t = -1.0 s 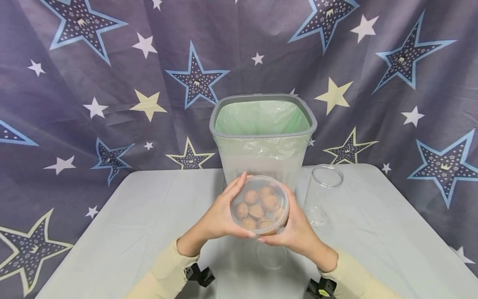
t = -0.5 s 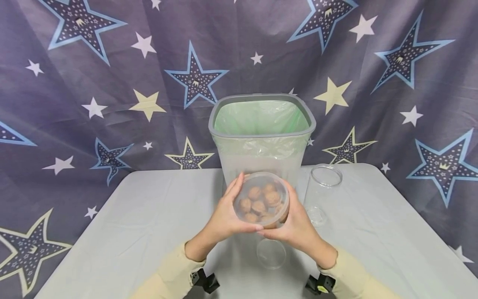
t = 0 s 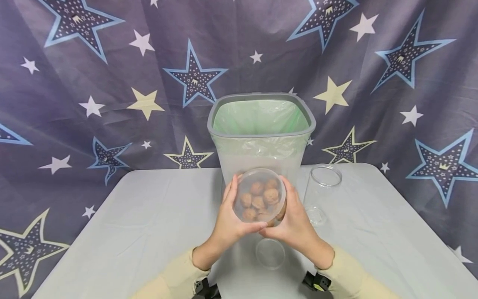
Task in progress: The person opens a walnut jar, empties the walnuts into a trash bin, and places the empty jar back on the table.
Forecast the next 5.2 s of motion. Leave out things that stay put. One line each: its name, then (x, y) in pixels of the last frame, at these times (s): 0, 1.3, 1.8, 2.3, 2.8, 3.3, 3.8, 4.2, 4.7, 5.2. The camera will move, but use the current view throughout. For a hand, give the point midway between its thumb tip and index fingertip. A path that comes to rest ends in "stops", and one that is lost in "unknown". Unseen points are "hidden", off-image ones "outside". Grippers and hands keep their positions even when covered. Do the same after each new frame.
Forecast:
clear plastic jar of walnuts: (261, 203) (269, 211) (265, 225) (263, 230) (262, 231) (263, 225) (262, 215) (263, 210) (265, 207) (262, 212)
translucent round screw lid: (258, 196) (265, 206) (261, 220) (258, 226) (258, 228) (258, 221) (259, 210) (260, 204) (261, 202) (258, 207)
left hand: (246, 196) (238, 207) (239, 212) (238, 217) (240, 219) (241, 216) (243, 210) (245, 207) (243, 205) (234, 202)
right hand: (263, 202) (268, 209) (266, 221) (263, 225) (263, 226) (262, 221) (263, 213) (264, 209) (266, 205) (262, 210)

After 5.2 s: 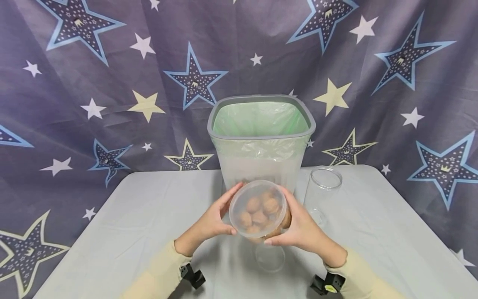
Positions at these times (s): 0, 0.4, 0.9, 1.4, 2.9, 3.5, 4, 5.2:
clear plastic jar of walnuts: (262, 214) (258, 226) (258, 235) (259, 235) (258, 218) (259, 211) (260, 210) (264, 228)
translucent round screw lid: (258, 209) (253, 220) (253, 230) (253, 231) (254, 213) (254, 206) (255, 204) (257, 224)
left hand: (233, 204) (231, 209) (232, 216) (235, 219) (236, 209) (238, 206) (242, 208) (237, 218)
right hand: (262, 212) (259, 219) (261, 225) (262, 226) (258, 214) (258, 208) (259, 208) (261, 224)

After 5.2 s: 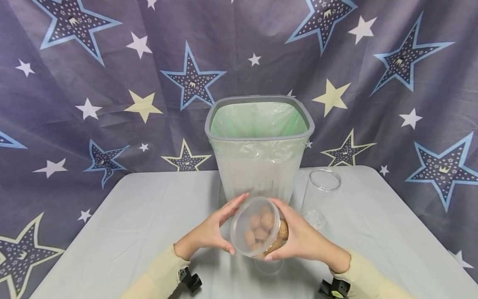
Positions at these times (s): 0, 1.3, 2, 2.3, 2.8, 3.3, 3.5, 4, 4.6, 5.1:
clear plastic jar of walnuts: (262, 230) (264, 236) (265, 229) (264, 226) (264, 224) (266, 223) (267, 223) (268, 230) (266, 244) (268, 246)
translucent round screw lid: (255, 226) (256, 232) (258, 224) (258, 221) (258, 219) (259, 218) (260, 218) (261, 225) (258, 240) (260, 243)
left hand: (235, 221) (238, 226) (242, 222) (243, 219) (244, 218) (244, 218) (243, 220) (242, 223) (241, 232) (243, 237)
right hand: (259, 226) (260, 230) (260, 225) (260, 222) (261, 222) (261, 221) (263, 220) (265, 226) (264, 238) (266, 240)

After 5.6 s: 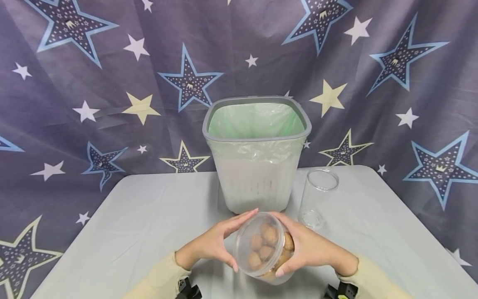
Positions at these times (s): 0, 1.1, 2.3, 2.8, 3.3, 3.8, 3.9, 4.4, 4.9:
clear plastic jar of walnuts: (267, 248) (266, 232) (267, 224) (265, 238) (264, 246) (264, 244) (264, 243) (265, 238) (265, 232)
translucent round screw lid: (260, 244) (259, 226) (260, 219) (258, 233) (256, 241) (258, 239) (257, 237) (258, 233) (259, 228)
left hand: (241, 237) (244, 225) (237, 220) (235, 227) (237, 232) (237, 230) (237, 230) (238, 226) (239, 224)
right hand: (264, 241) (261, 227) (264, 221) (264, 232) (262, 238) (263, 235) (263, 235) (263, 231) (262, 228)

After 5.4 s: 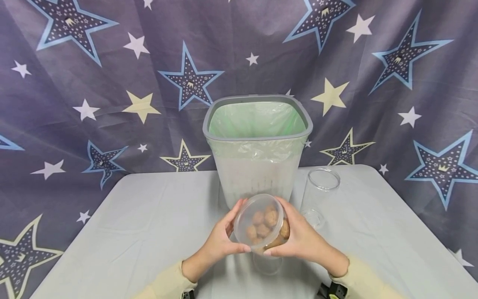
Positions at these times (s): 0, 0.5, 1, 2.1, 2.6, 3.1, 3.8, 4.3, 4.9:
clear plastic jar of walnuts: (264, 227) (264, 222) (267, 224) (264, 243) (263, 247) (263, 247) (264, 240) (262, 233) (261, 225)
translucent round screw lid: (258, 222) (258, 217) (261, 219) (259, 237) (258, 239) (257, 241) (258, 233) (256, 227) (256, 221)
left hand: (240, 220) (241, 217) (238, 218) (237, 228) (237, 230) (237, 231) (239, 227) (238, 223) (238, 218)
right hand: (261, 224) (263, 220) (265, 220) (265, 235) (265, 237) (264, 238) (264, 232) (260, 228) (260, 223)

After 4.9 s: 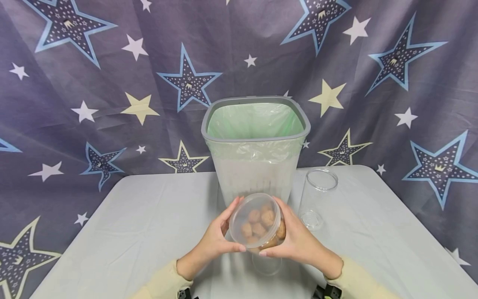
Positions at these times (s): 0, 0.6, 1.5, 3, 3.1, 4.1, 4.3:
clear plastic jar of walnuts: (260, 225) (261, 221) (262, 227) (263, 244) (262, 242) (260, 224) (260, 224)
translucent round screw lid: (255, 221) (256, 216) (256, 223) (256, 240) (256, 237) (254, 220) (254, 220)
left hand: (237, 219) (240, 216) (234, 219) (238, 234) (238, 232) (239, 220) (238, 219)
right hand: (258, 223) (260, 219) (261, 225) (262, 237) (262, 235) (258, 223) (259, 223)

